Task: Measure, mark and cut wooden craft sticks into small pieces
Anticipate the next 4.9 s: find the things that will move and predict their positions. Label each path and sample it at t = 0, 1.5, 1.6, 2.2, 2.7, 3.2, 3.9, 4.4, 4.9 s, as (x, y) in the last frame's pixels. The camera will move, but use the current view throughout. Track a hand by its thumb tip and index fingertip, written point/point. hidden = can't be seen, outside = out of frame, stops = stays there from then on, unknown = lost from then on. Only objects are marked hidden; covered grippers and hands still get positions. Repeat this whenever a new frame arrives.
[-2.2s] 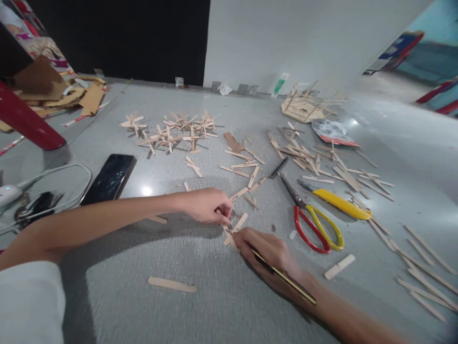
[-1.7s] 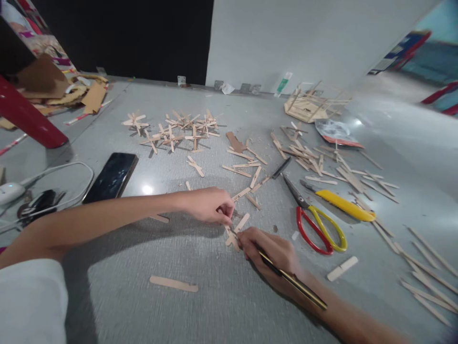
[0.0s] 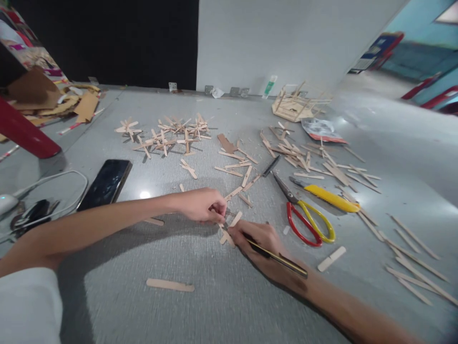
slim yellow and black utility knife: (266, 251) (261, 258) (262, 258) (306, 278) (317, 284) (316, 281) (298, 287) (299, 287) (311, 281)
notched wooden craft stick: (227, 236) (225, 234) (224, 234) (255, 224) (263, 236) (258, 236) (252, 241) (251, 238) (255, 234)
left hand: (227, 224)/(215, 224) (228, 224)/(216, 225) (227, 223)/(216, 224) (257, 218)/(247, 222) (250, 234)/(271, 239) (253, 238)/(247, 243) (243, 238)/(234, 242) (237, 230)/(233, 238) (244, 235)/(250, 237)
right hand: (231, 229)/(242, 246) (229, 237)/(236, 252) (231, 237)/(235, 253) (277, 243)/(264, 233) (285, 257)/(266, 240) (285, 255)/(271, 241) (282, 256)/(261, 247) (278, 252)/(260, 245) (279, 246)/(271, 231)

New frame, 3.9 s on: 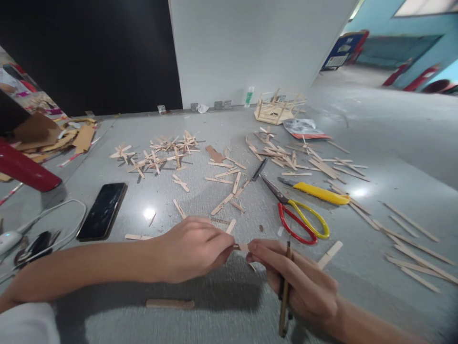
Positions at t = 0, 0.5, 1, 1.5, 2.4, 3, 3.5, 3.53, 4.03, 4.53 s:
slim yellow and black utility knife: (286, 289) (287, 289) (295, 280) (295, 280) (294, 279) (287, 282) (275, 291) (275, 291) (287, 286) (299, 280)
notched wooden craft stick: (240, 247) (239, 245) (241, 240) (238, 227) (233, 227) (234, 225) (240, 233) (240, 234) (239, 231) (244, 248)
left hand: (231, 246)/(225, 251) (224, 239)/(224, 247) (231, 243)/(238, 244) (232, 232)/(238, 236) (227, 235)/(236, 232) (228, 233)/(235, 236) (229, 243)/(243, 236) (230, 245)/(245, 237) (226, 247)/(238, 240) (226, 262)/(236, 266)
right hand: (271, 260)/(246, 253) (268, 256)/(246, 251) (266, 250)/(255, 235) unknown

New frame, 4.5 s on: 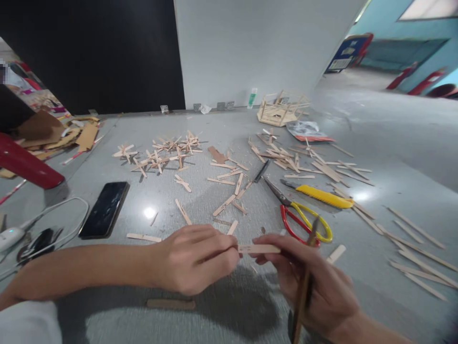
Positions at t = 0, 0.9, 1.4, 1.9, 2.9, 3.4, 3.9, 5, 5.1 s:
slim yellow and black utility knife: (303, 284) (290, 293) (282, 295) (271, 309) (306, 293) (308, 292) (286, 273) (260, 280) (264, 275)
notched wooden craft stick: (248, 249) (244, 259) (242, 265) (227, 286) (250, 253) (250, 251) (228, 239) (218, 250) (218, 250)
left hand: (230, 264)/(239, 268) (228, 260)/(236, 266) (225, 266)/(229, 271) (233, 248)/(228, 253) (235, 253)/(245, 254) (228, 255)/(235, 261) (219, 231)/(216, 242) (219, 237)/(210, 241) (218, 238)/(210, 242)
right hand: (272, 252)/(261, 240) (276, 272)/(248, 261) (271, 285)/(235, 266) (264, 303)/(231, 293) (276, 274)/(256, 255) (275, 270)/(253, 253) (252, 249)/(243, 246) (230, 255)/(226, 260) (230, 253)/(226, 259)

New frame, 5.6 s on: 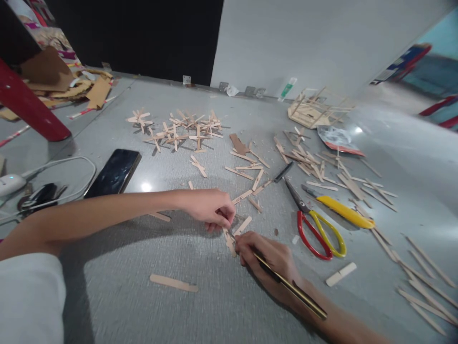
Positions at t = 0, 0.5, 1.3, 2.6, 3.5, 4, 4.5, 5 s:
slim yellow and black utility knife: (278, 276) (274, 268) (278, 289) (276, 286) (268, 286) (273, 286) stops
right hand: (242, 244)/(239, 256) (238, 240)/(240, 257) (244, 250)/(239, 263) (242, 249)/(239, 264) (239, 251)/(228, 255) (242, 249)/(237, 261) stops

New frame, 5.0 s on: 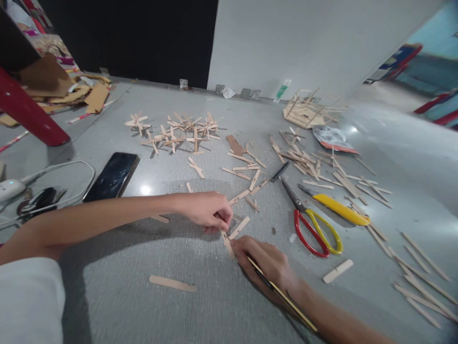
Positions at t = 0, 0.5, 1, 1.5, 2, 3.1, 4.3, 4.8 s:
right hand: (239, 248)/(233, 258) (236, 248)/(233, 262) (232, 247)/(235, 264) (239, 247)/(238, 263) (241, 249)/(238, 264) (239, 246)/(241, 264) (240, 247)/(238, 262) (233, 247)/(229, 254)

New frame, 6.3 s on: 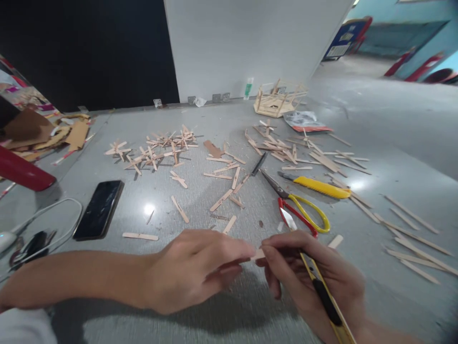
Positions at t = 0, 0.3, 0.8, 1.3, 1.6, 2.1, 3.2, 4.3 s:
slim yellow and black utility knife: (321, 289) (312, 287) (302, 287) (314, 291) (311, 289) (302, 296) (283, 277) (267, 278)
notched wooden craft stick: (255, 255) (252, 253) (247, 251) (243, 249) (245, 249) (237, 249) (236, 242) (232, 243)
left hand: (240, 266)/(251, 258) (233, 261)/(256, 254) (225, 279)/(263, 270) (232, 247)/(241, 251) (231, 253)/(230, 255) (215, 238)/(222, 251) (230, 247)/(228, 267) (238, 249)/(243, 264)
right hand: (264, 244)/(266, 255) (260, 246)/(259, 255) (255, 248)/(253, 259) (260, 245)/(262, 250) (259, 245)/(259, 251) (259, 252)/(259, 258) (245, 241)/(249, 248) (254, 257)/(237, 242)

